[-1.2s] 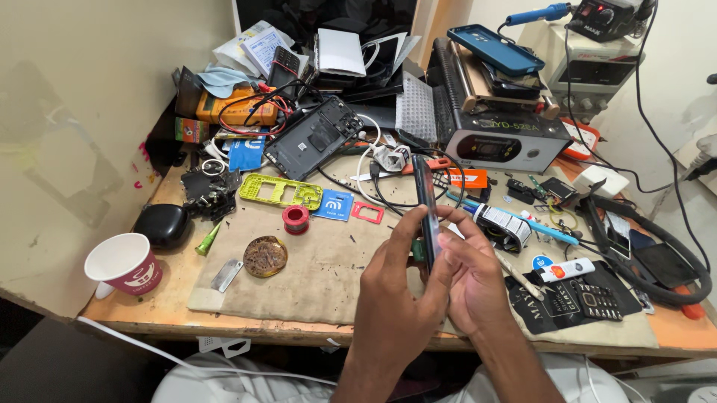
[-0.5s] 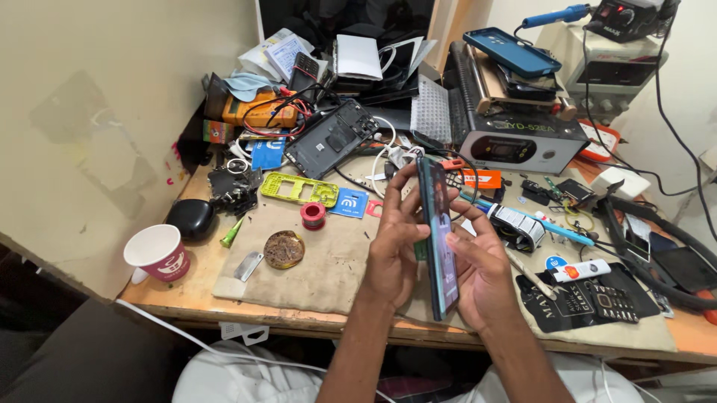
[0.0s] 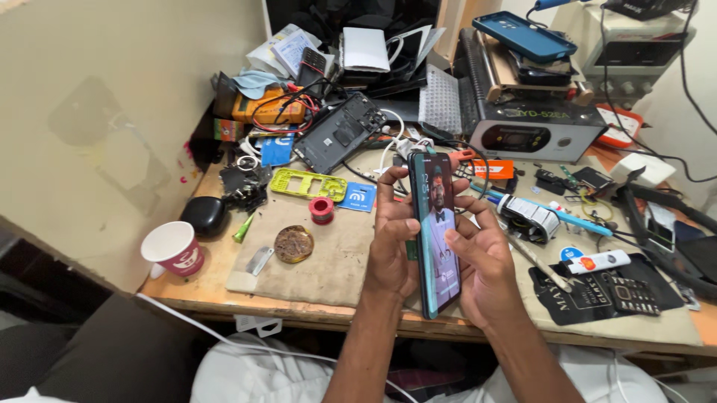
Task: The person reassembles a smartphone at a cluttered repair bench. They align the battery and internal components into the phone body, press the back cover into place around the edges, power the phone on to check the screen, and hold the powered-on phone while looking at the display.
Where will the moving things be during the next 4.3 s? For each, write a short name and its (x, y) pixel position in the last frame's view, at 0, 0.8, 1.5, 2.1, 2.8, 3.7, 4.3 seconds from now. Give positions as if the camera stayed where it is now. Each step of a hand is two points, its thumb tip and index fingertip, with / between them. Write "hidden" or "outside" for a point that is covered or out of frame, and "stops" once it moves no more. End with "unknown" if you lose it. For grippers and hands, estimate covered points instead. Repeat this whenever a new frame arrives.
left hand: (414, 224)/(411, 165) (389, 230)/(419, 149) (385, 236)/(417, 156) (388, 241)/(417, 152) (396, 236)/(421, 155) (395, 205)/(421, 139) (406, 224)/(416, 157)
right hand: (451, 234)/(456, 202) (473, 224)/(418, 220) (467, 232)/(409, 234) (469, 232)/(411, 237) (477, 227)/(419, 229) (492, 220)/(435, 221) (493, 223)/(418, 232)

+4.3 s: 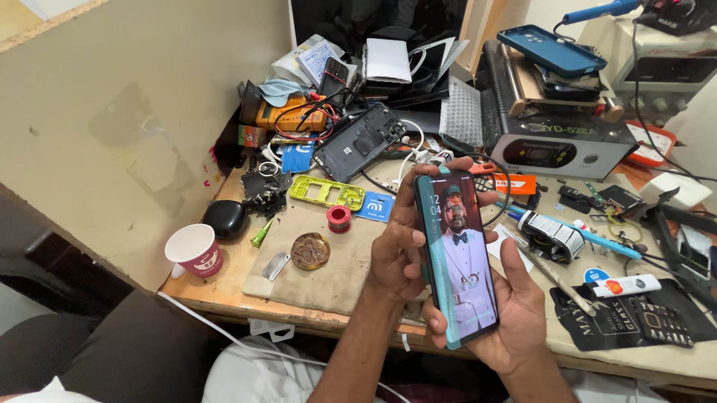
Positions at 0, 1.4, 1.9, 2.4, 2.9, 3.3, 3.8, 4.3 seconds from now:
smartphone with teal edge: (457, 257) (461, 254) (450, 278) (437, 295) (430, 282) (439, 273) (439, 275) (427, 289)
left hand: (425, 239)/(438, 172) (430, 247)/(443, 158) (413, 286)/(413, 215) (407, 300)/(414, 292) (372, 283)/(344, 195) (385, 279)/(398, 216) (397, 276)/(427, 203) (387, 250)/(417, 220)
right hand: (515, 242)/(437, 247) (532, 242)/(444, 248) (516, 231)/(432, 256) (508, 239)/(418, 270) (511, 247)/(419, 253) (517, 246)/(430, 256) (515, 250)/(429, 253) (510, 254)/(424, 255)

